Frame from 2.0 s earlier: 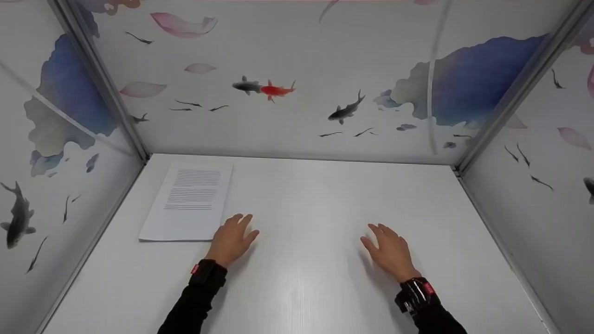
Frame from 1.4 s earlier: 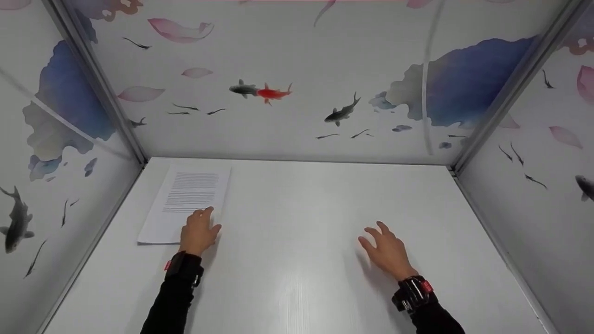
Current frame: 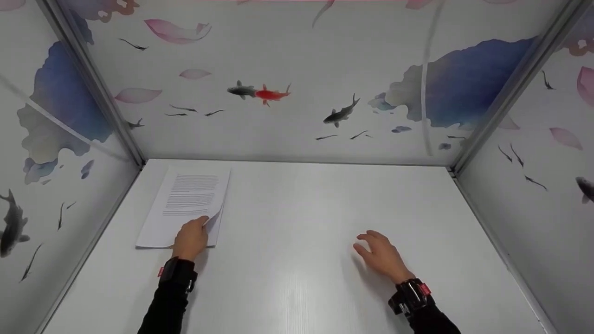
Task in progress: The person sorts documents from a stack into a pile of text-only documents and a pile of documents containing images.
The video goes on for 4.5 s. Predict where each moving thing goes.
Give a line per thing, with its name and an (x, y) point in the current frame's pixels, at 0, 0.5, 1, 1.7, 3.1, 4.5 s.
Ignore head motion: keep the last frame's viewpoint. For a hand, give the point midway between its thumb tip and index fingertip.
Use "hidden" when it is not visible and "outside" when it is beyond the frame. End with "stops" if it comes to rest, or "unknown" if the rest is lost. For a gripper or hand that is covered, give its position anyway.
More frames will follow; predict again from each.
left hand: (212, 223) (218, 223) (221, 237) (206, 229) (178, 229) (161, 225)
right hand: (361, 243) (361, 243) (359, 244) (359, 245) (355, 248) (325, 243)

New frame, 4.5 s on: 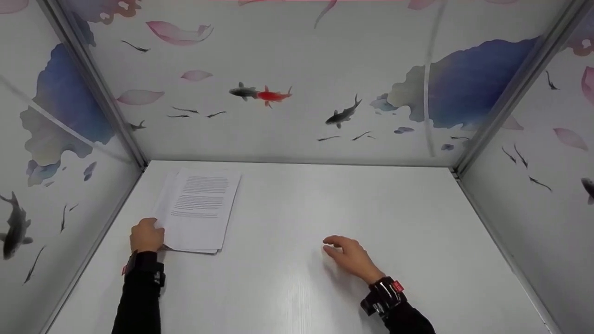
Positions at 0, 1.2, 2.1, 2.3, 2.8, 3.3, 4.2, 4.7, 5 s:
text-only sheet with short text: (200, 207) (199, 207) (198, 205) (199, 208) (200, 208) (194, 201) (263, 190) (284, 194) (294, 195)
left hand: (163, 227) (172, 233) (167, 233) (167, 230) (171, 220) (162, 214) (234, 206) (258, 207) (272, 210)
right hand: (328, 245) (322, 247) (324, 248) (325, 248) (324, 248) (316, 246) (308, 216) (315, 217) (324, 218)

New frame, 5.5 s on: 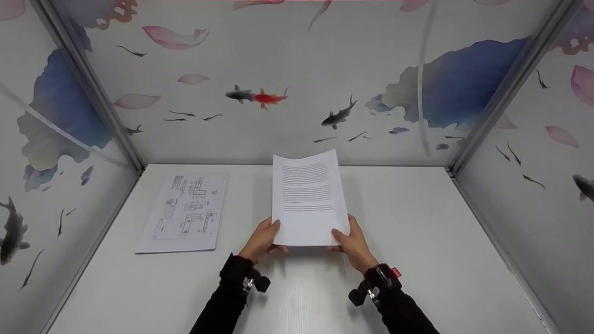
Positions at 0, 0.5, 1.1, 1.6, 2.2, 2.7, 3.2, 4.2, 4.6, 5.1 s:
text-only sheet with short text: (308, 201) (325, 207) (348, 214) (358, 213) stops
left hand: (288, 219) (302, 235) (319, 240) (324, 242) (322, 241) (304, 236) (266, 221) (219, 232) (213, 226) (213, 231)
right hand: (340, 222) (360, 226) (384, 230) (395, 231) (401, 230) (396, 230) (374, 229) unknown

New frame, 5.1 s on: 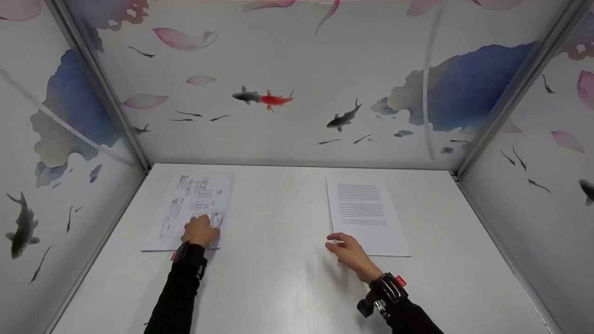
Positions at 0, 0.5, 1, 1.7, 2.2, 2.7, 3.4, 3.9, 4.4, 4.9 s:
sheet with technical drawing: (193, 208) (186, 206) (185, 207) (202, 202) (238, 193) (278, 184) (320, 191) (322, 194) (304, 205) (293, 201)
left hand: (218, 230) (206, 216) (210, 225) (223, 212) (243, 209) (276, 212) (310, 231) (287, 210) (284, 214) (270, 208)
right hand: (330, 242) (328, 242) (326, 242) (306, 241) (298, 237) (301, 211) (320, 199) (330, 196) (329, 204) (318, 226)

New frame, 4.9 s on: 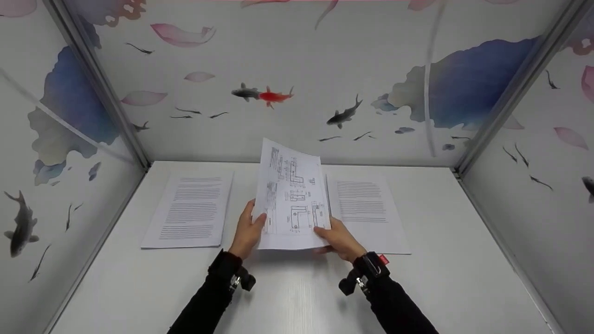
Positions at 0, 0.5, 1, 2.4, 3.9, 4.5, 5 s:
sheet with technical drawing: (292, 199) (285, 206) (271, 217) (271, 216) (265, 213) stops
left hand: (269, 206) (268, 225) (262, 231) (259, 239) (219, 230) (210, 220) (226, 223)
right hand: (318, 223) (315, 225) (318, 231) (319, 231) (305, 237) (301, 239) (296, 242)

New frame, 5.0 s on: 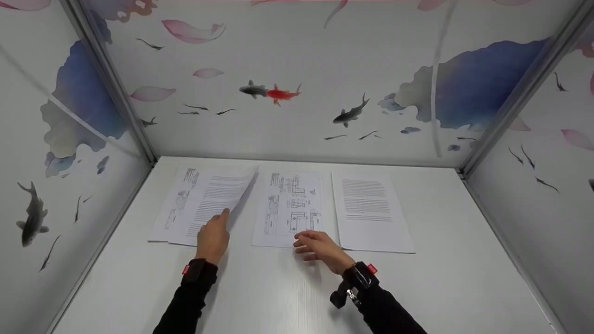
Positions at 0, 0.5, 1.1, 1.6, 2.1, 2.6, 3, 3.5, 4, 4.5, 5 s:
text-only sheet with full-page text: (215, 202) (235, 201) (310, 190) (310, 195) (325, 198) (319, 213) (316, 211) (333, 203) (355, 206) (372, 206) (372, 213)
left hand: (232, 218) (247, 215) (289, 221) (311, 235) (291, 211) (294, 215) (296, 206) (307, 218) (320, 229) (344, 230) (347, 235)
right hand: (301, 238) (291, 231) (293, 200) (313, 203) (330, 203) (338, 218) (336, 219) (355, 211) (376, 214) (402, 228) (405, 229)

